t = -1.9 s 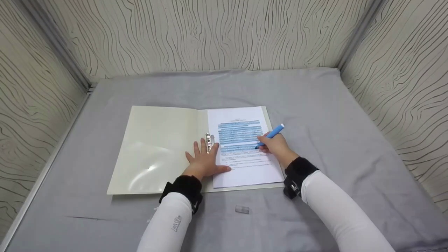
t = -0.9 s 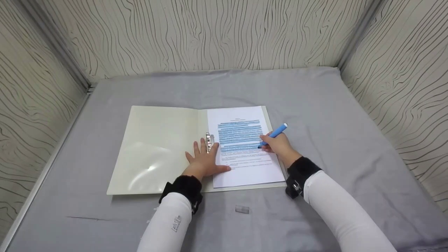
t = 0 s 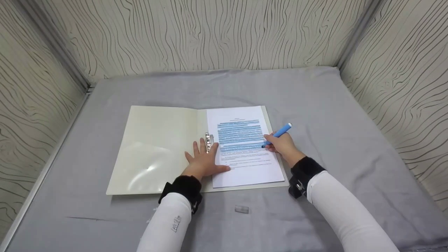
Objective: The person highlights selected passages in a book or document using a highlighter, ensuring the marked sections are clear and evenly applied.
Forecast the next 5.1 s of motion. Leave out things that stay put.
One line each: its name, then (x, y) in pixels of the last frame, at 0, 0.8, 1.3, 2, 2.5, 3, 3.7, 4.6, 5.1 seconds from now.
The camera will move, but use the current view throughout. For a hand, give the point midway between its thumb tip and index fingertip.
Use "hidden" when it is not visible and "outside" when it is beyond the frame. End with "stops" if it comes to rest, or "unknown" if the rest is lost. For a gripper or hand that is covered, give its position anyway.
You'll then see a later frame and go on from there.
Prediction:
blue highlighter: (277, 134) (280, 135) (282, 135) (247, 138) (236, 138) (235, 139) (233, 138) (239, 138) (241, 138)
right hand: (272, 143) (275, 143) (276, 143) (242, 146) (231, 147) (230, 148) (229, 149) (234, 148) (237, 148)

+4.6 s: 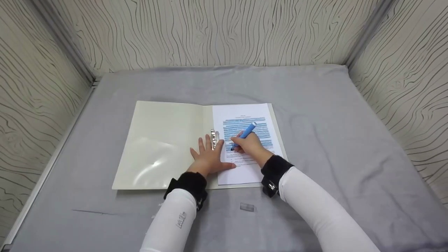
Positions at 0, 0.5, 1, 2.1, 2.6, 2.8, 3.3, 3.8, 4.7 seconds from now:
blue highlighter: (244, 135) (247, 136) (249, 136) (254, 135) (256, 135) (257, 135) (259, 135) (260, 135) (264, 136)
right hand: (239, 146) (242, 146) (244, 145) (249, 145) (251, 145) (252, 145) (253, 145) (255, 144) (258, 145)

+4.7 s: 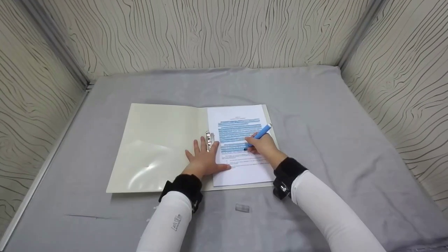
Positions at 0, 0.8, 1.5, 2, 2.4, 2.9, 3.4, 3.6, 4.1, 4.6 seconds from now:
blue highlighter: (258, 137) (261, 137) (264, 136) (266, 137) (268, 137) (269, 137) (271, 137) (271, 137) stops
right hand: (253, 146) (256, 146) (259, 145) (261, 145) (263, 145) (264, 145) (266, 145) (267, 145) (269, 145) (270, 145)

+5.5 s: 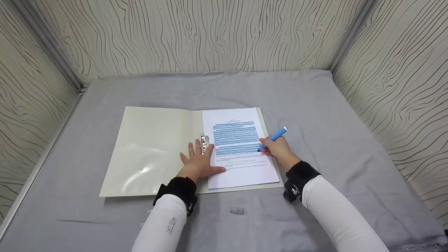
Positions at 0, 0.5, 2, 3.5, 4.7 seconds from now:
blue highlighter: (273, 139) (276, 138) (231, 142) (233, 141) (238, 141)
right hand: (268, 146) (270, 146) (226, 151) (229, 152) (234, 151)

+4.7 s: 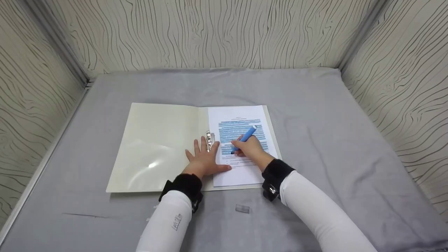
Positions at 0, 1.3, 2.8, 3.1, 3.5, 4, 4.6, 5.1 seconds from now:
blue highlighter: (244, 139) (248, 139) (253, 139) (255, 139) (257, 139) (259, 139) (260, 139) (262, 139)
right hand: (240, 149) (243, 149) (248, 148) (250, 148) (252, 148) (254, 148) (256, 148) (258, 148)

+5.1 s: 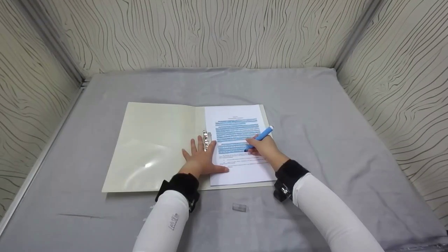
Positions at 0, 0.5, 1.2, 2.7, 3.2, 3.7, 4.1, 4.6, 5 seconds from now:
blue highlighter: (259, 138) (261, 138) (265, 138) (272, 138) (250, 140) (237, 141) (237, 142) (240, 141) (242, 141)
right hand: (255, 147) (256, 146) (260, 146) (267, 146) (244, 148) (231, 153) (232, 153) (234, 154) (235, 154)

